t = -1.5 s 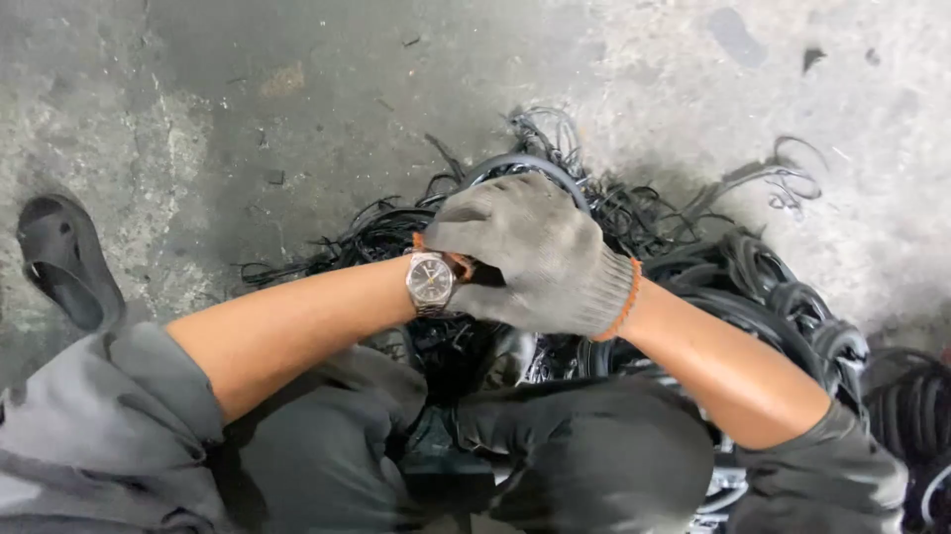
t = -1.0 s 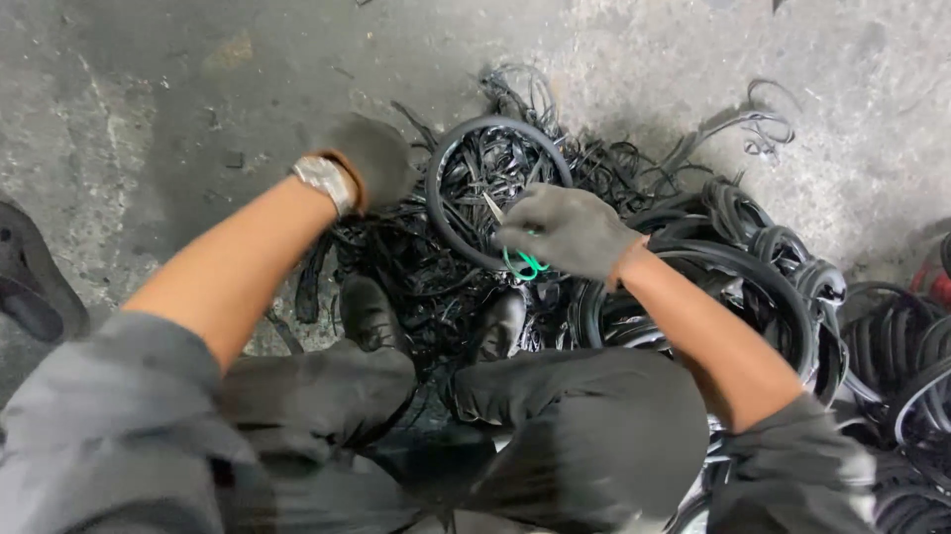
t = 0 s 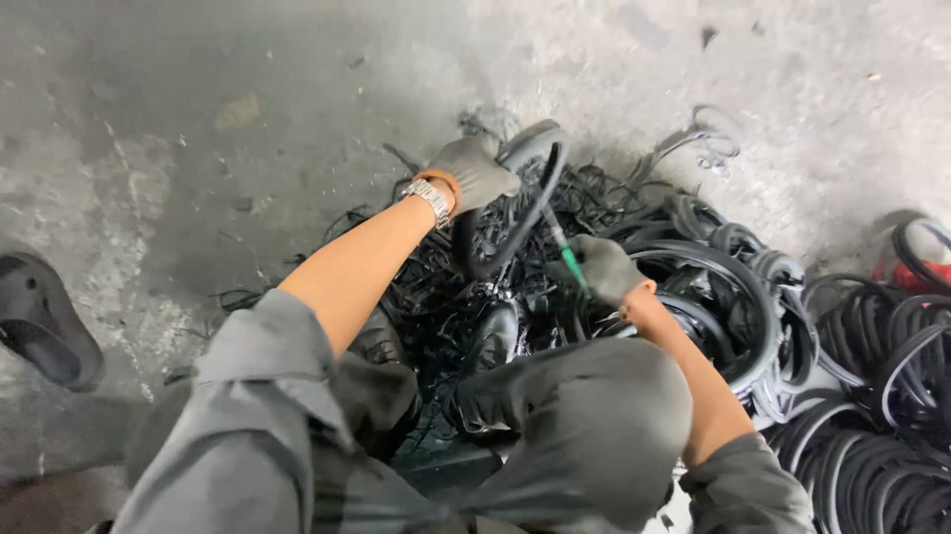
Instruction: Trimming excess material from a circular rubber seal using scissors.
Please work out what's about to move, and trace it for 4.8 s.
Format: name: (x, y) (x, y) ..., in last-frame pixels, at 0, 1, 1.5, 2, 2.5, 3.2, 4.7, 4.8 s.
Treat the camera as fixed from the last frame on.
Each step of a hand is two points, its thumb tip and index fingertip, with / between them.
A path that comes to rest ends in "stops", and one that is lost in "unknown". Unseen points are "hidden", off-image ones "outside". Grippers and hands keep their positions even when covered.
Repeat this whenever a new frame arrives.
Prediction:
black circular rubber seal: (513, 200) (504, 282) (447, 303) (527, 208) (436, 233) (420, 267) (439, 214) (416, 247)
green-handled scissors: (562, 245) (628, 230) (600, 292) (758, 213) (634, 199) (624, 214) (650, 245) (658, 246)
left hand: (509, 184)/(493, 178) (485, 258)/(484, 190) (464, 280)/(464, 228) (400, 242)/(402, 236) (315, 204)/(382, 155) (326, 170)/(346, 162) (336, 179)/(317, 152) (361, 190)/(326, 153)
right hand: (556, 274)/(569, 260) (579, 273)/(608, 209) (562, 298)/(598, 265) (713, 228)/(707, 223) (617, 210)/(609, 228) (624, 212)/(610, 241) (582, 276)/(613, 234) (581, 276)/(619, 226)

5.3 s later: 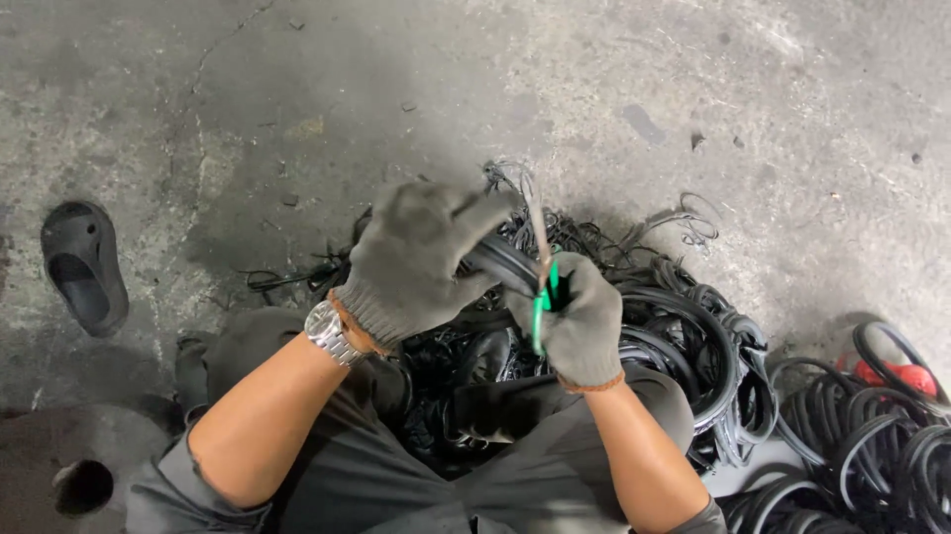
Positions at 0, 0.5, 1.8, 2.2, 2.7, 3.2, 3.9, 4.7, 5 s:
black circular rubber seal: (490, 260) (417, 238) (335, 229) (325, 232) (322, 230) (341, 213) (338, 214) (333, 218) (287, 205)
green-handled scissors: (544, 264) (571, 274) (449, 346) (442, 344) (475, 333) (463, 355) (451, 343) (468, 355) (460, 357)
left hand: (488, 288)/(518, 212) (313, 168)/(392, 175) (263, 280)/(310, 247) (248, 301)/(296, 266) (239, 316)/(294, 280) (251, 322)/(308, 285) (190, 431)/(273, 373) (180, 444)/(273, 375) (217, 235)/(332, 176)
right hand: (509, 295)/(536, 278) (494, 326)/(525, 288) (442, 377)/(466, 334) (439, 384)/(465, 333) (457, 359)/(475, 341) (459, 382)/(486, 341) (447, 379)/(478, 326) (466, 383)/(486, 339) (457, 389)/(484, 345)

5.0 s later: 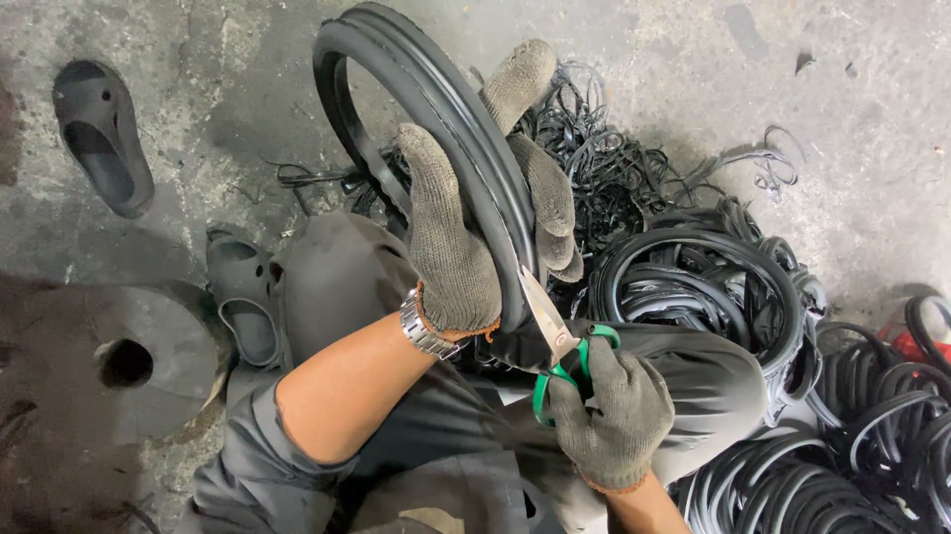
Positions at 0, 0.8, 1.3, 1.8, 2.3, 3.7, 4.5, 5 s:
black circular rubber seal: (428, 160) (449, 172) (513, 200) (436, 168) (423, 169) (406, 170) (407, 172) (395, 172)
green-handled scissors: (562, 341) (614, 336) (591, 330) (563, 364) (548, 363) (559, 360) (549, 347) (551, 344)
left hand: (348, 196)/(479, 123) (438, 164)/(560, 86) (440, 120)/(571, 98) (369, 113)/(496, 157) (346, 122)/(456, 139) (333, 126)/(457, 138) (334, 129)/(444, 135) (323, 131)/(461, 142)
right hand: (552, 374)/(595, 335) (596, 359)/(605, 314) (534, 351)/(580, 321) (553, 392)/(578, 360) (540, 396)/(577, 354) (553, 390)/(583, 353) (542, 372)/(579, 339) (544, 376)/(583, 339)

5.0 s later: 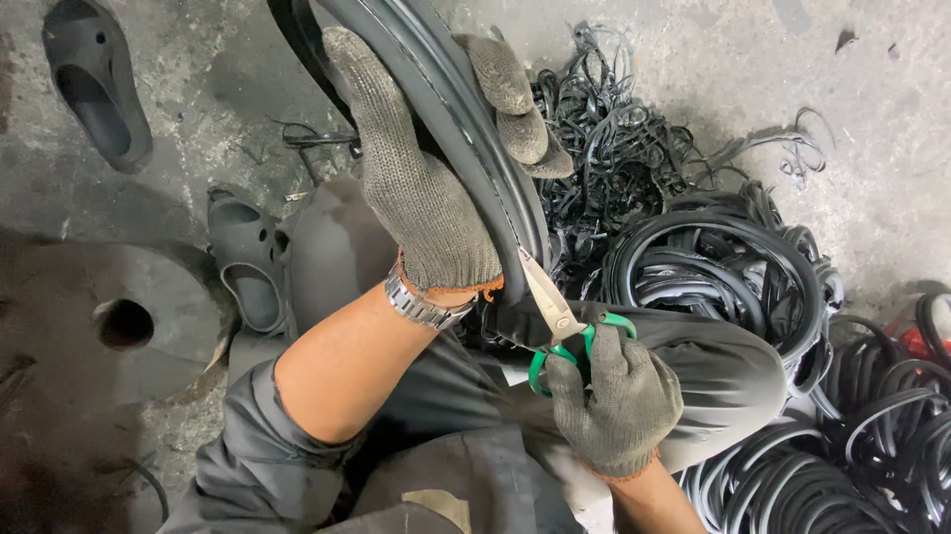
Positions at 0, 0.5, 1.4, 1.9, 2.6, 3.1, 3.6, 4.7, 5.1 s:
black circular rubber seal: (416, 122) (415, 122) (433, 122) (443, 121) (437, 124) (444, 121) (458, 127) (503, 136) (501, 174)
green-handled scissors: (563, 323) (563, 322) (583, 311) (577, 328) (570, 314) (581, 334) (568, 312) (613, 282) (599, 295)
left hand: (336, 67)/(492, 92) (336, 62)/(496, 98) (386, 68)/(534, 100) (408, 93)/(536, 105) (410, 94)/(529, 93) (420, 97)/(544, 112) (430, 111)/(557, 136) (496, 146)/(572, 157) (425, 68)/(534, 35)
right hand: (554, 355)/(598, 320) (552, 355)/(603, 315) (582, 352)/(610, 303) (572, 363)/(608, 320) (558, 345)/(603, 304) (572, 368)/(611, 322) (552, 347)/(611, 302) (552, 321)/(607, 274) (545, 338)/(592, 292)

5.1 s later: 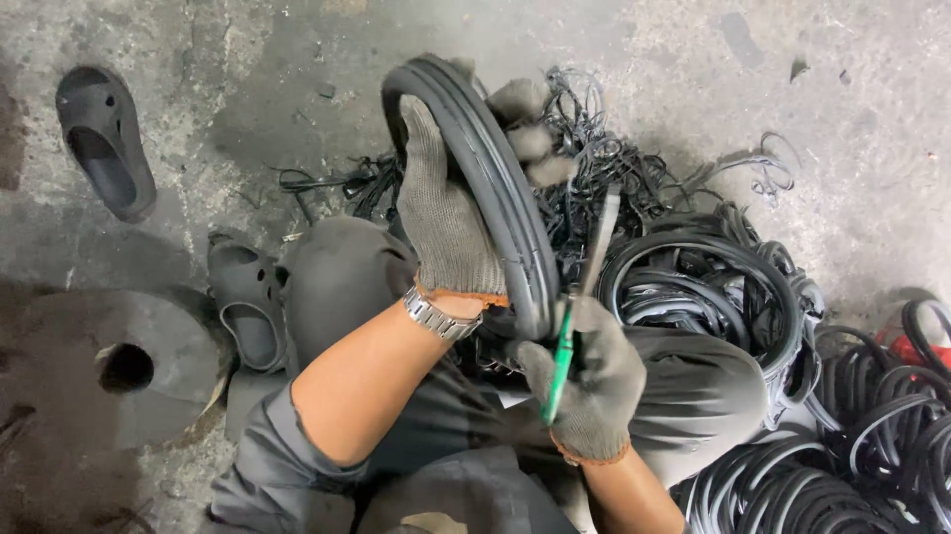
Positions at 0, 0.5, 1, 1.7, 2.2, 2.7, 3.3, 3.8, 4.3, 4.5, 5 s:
black circular rubber seal: (473, 196) (426, 157) (418, 159) (404, 156) (414, 155) (402, 155) (414, 155) (414, 154) (414, 153) (414, 151) (424, 151)
green-handled scissors: (576, 304) (555, 354) (537, 335) (550, 326) (558, 339) (538, 325) (589, 331) (547, 323) (552, 319) (555, 318) (576, 332)
left hand: (394, 105)/(489, 72) (354, 107)/(481, 128) (349, 112)/(462, 117) (335, 114)/(445, 111) (351, 109)/(470, 115) (360, 136)/(454, 127) (360, 123)/(477, 123) (376, 133)/(495, 132) (391, 148)/(506, 147) (388, 142)/(513, 163) (407, 159)/(527, 171)
right hand: (528, 348)/(569, 301) (544, 388)/(580, 345) (526, 371)/(569, 325) (549, 358)/(571, 318) (551, 373)/(585, 329) (527, 362)/(573, 311) (582, 367)/(602, 323) (536, 361)/(584, 311) (535, 354)/(589, 304) (544, 352)/(590, 308) (563, 368)/(600, 319)

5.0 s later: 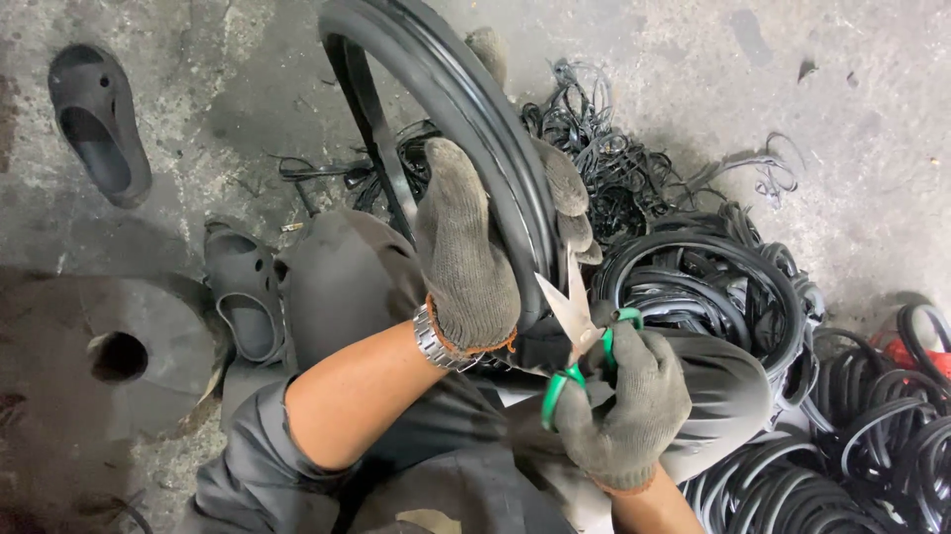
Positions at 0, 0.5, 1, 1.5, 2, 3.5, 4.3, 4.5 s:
black circular rubber seal: (443, 151) (446, 159) (451, 156) (459, 159) (461, 170) (452, 181) (429, 161) (425, 159)
green-handled scissors: (584, 335) (563, 319) (574, 313) (595, 328) (580, 328) (569, 325) (537, 330) (540, 328)
left hand: (426, 159)/(545, 174) (451, 177)/(553, 204) (466, 172)/(538, 175) (491, 219)/(535, 185) (506, 245)/(566, 200) (393, 130)/(479, 92) (374, 129)/(443, 69) (374, 137)/(443, 74)
right hand: (571, 372)/(609, 323) (541, 363)/(604, 308) (560, 356)/(609, 310) (578, 370)/(620, 321) (563, 378)/(623, 324) (541, 354)/(575, 317) (524, 366)/(573, 316) (525, 366)/(575, 315)

